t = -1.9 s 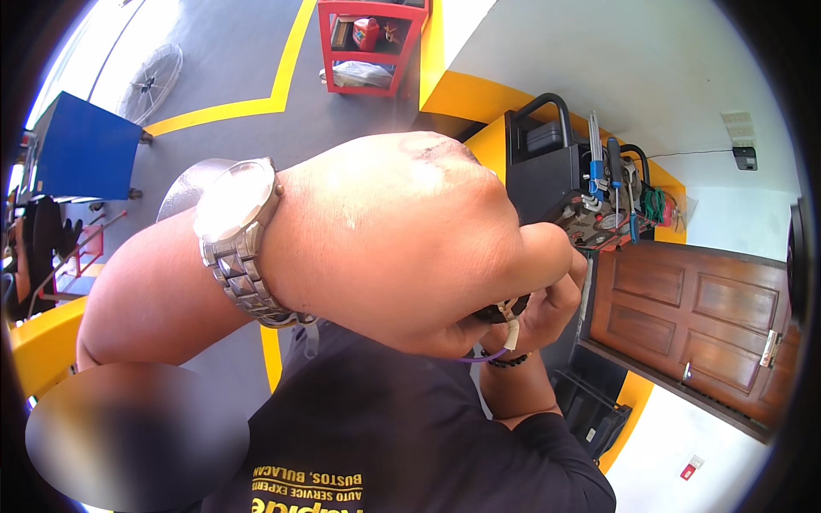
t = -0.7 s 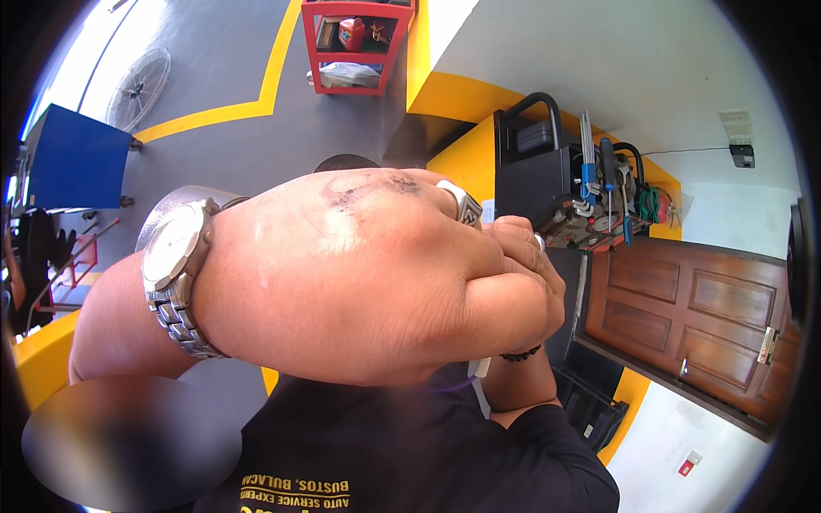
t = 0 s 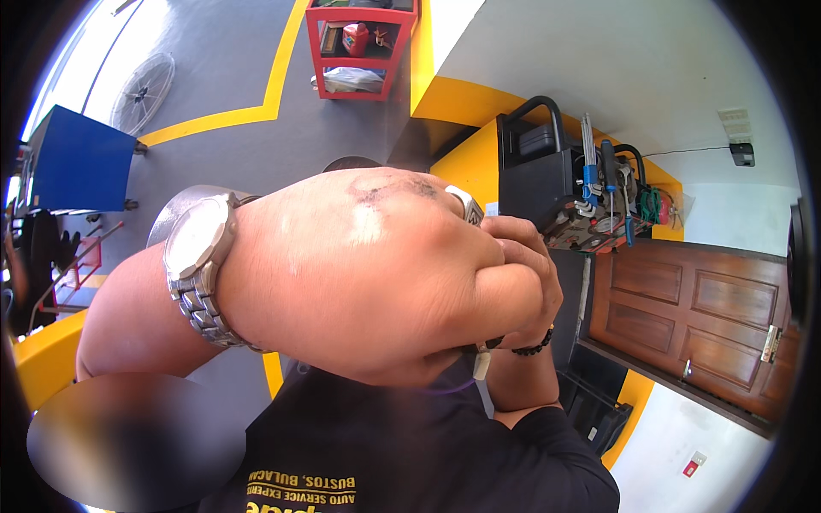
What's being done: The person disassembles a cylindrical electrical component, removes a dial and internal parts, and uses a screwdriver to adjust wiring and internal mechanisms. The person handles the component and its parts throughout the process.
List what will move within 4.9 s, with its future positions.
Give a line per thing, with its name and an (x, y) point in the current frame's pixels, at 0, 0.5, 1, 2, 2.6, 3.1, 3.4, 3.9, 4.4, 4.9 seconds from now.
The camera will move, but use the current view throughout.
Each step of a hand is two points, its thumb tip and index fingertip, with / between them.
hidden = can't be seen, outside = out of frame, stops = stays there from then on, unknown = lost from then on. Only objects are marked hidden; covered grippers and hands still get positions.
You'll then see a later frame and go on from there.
black rotary switch with wires: (485, 345) (476, 354) (475, 314) (475, 343) (473, 321) (473, 328) (471, 338) (485, 290) (465, 282) (463, 287)
black round dial knob: hidden hidden hidden hidden hidden hidden hidden (504, 314) (492, 303) (488, 295)
left hand: (436, 346)/(491, 305) (432, 347)/(498, 318) (426, 339)/(483, 282) (440, 350)/(476, 307) (435, 339)/(492, 290) (432, 338)/(512, 296) (428, 340)/(503, 300) (446, 315)/(518, 252) (418, 296)/(463, 246) (420, 308)/(457, 244)
right hand: (441, 328)/(482, 243) (475, 354)/(468, 279) (531, 305)/(433, 282) (442, 312)/(489, 296) (464, 348)/(492, 268) (498, 294)/(433, 282) (478, 268)/(434, 289) (459, 340)/(528, 286) (436, 315)/(503, 255) (521, 310)/(467, 268)

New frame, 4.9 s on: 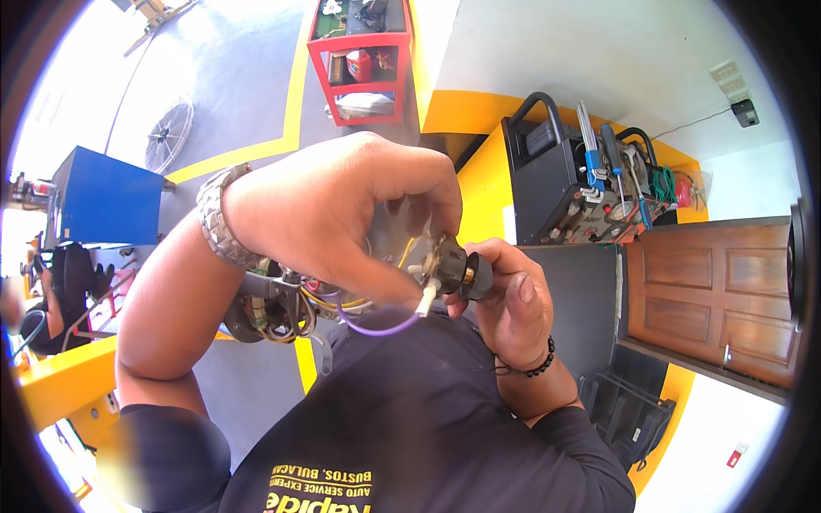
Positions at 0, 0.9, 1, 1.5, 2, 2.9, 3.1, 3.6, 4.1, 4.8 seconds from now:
black rotary switch with wires: (445, 267) (461, 295) (460, 301) (469, 320) (464, 315) stops
black round dial knob: (477, 277) (490, 289) hidden hidden hidden hidden hidden (491, 316) stops
left hand: (406, 288)/(436, 229) (429, 312)/(460, 270) (430, 316)/(460, 276) (437, 340)/(469, 303) (431, 318)/(466, 288) (433, 323)/(458, 278) (428, 315)/(455, 273) (424, 337)/(477, 285) (426, 332)/(490, 277) (423, 336)/(475, 281)
right hand: (507, 286)/(459, 256) (496, 316)/(458, 256) (485, 327)/(462, 257) (482, 350)/(481, 274) (507, 266)/(433, 270) (483, 320)/(458, 259) (543, 274)/(456, 251) (511, 346)/(467, 267) (519, 347)/(462, 277) (527, 324)/(436, 277)

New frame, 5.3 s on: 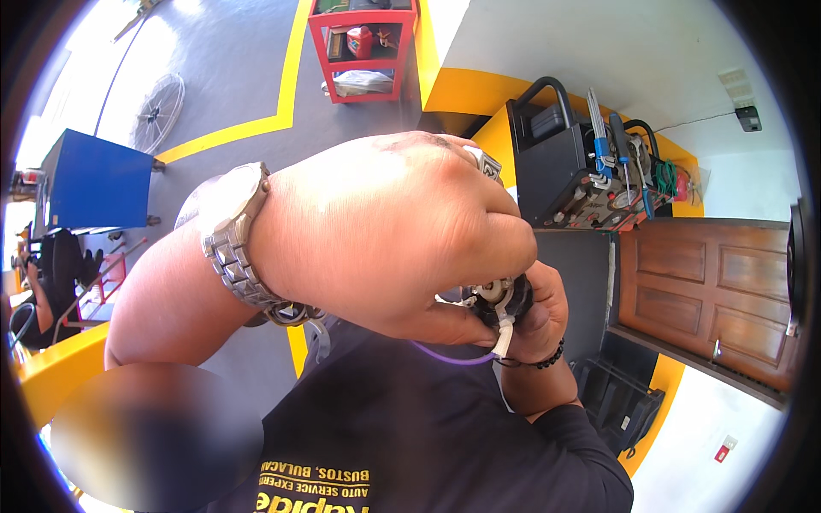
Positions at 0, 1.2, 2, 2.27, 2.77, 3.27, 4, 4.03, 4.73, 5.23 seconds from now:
black rotary switch with wires: (495, 296) (494, 298) (497, 316) (495, 314) hidden hidden (502, 255) (490, 243) (452, 198) (448, 194)
left hand: (448, 316)/(505, 259) (446, 308)/(505, 256) (464, 333)/(486, 280) (453, 326)/(484, 272) (443, 298)/(486, 261) (474, 291)/(476, 256) (468, 288)/(516, 227) (461, 285)/(510, 222) (428, 257)/(470, 171) (425, 264)/(462, 168)
right hand: (540, 319)/(472, 258) (539, 318)/(481, 276) (527, 326)/(498, 248) (534, 296)/(481, 260) (498, 229)/(440, 247) (508, 234)/(446, 250) (535, 293)/(493, 233) (533, 285)/(494, 230) (447, 250)/(494, 215) (483, 231)/(490, 233)

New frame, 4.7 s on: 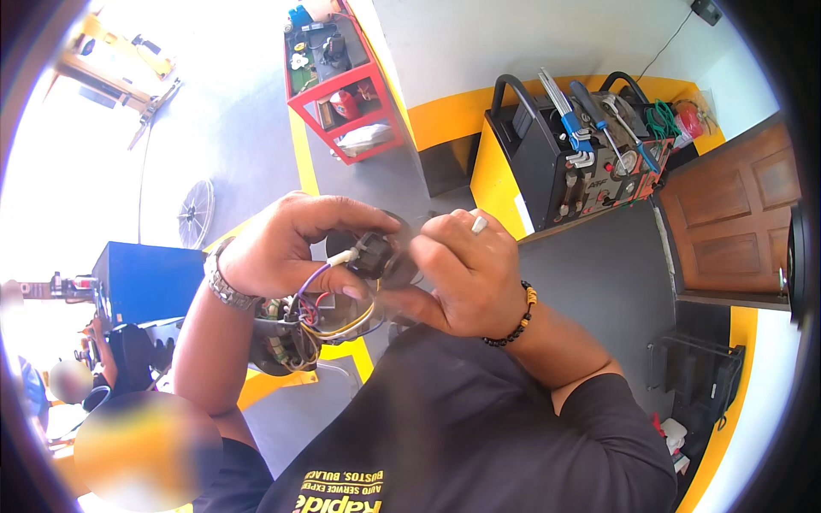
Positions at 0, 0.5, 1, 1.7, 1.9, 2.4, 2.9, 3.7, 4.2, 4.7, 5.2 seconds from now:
black rotary switch with wires: (371, 254) (368, 251) (378, 261) (420, 297) (438, 290) (442, 331) (443, 345) (448, 342) (447, 338) (446, 333) (445, 329)
black round dial knob: hidden hidden (415, 268) (446, 288) hidden hidden hidden hidden hidden hidden hidden
left hand: (361, 305)/(386, 225) (364, 310)/(378, 225) (371, 307)/(377, 234) (413, 324)/(421, 272) (424, 321)/(430, 261) (399, 340)/(414, 290) (398, 345)/(410, 300) (399, 341)/(426, 290) (392, 339)/(413, 288) (395, 334)/(416, 291) (398, 312)/(400, 270)
right hand: (382, 294)/(419, 253) (390, 275)/(420, 269) (401, 296)/(405, 267) (453, 285)/(410, 271) (462, 271)/(402, 263) (442, 280)/(376, 302) (413, 288)/(382, 342) (452, 218)/(403, 287) (469, 211)/(411, 278) (443, 203)/(411, 274) (439, 193)/(398, 253)

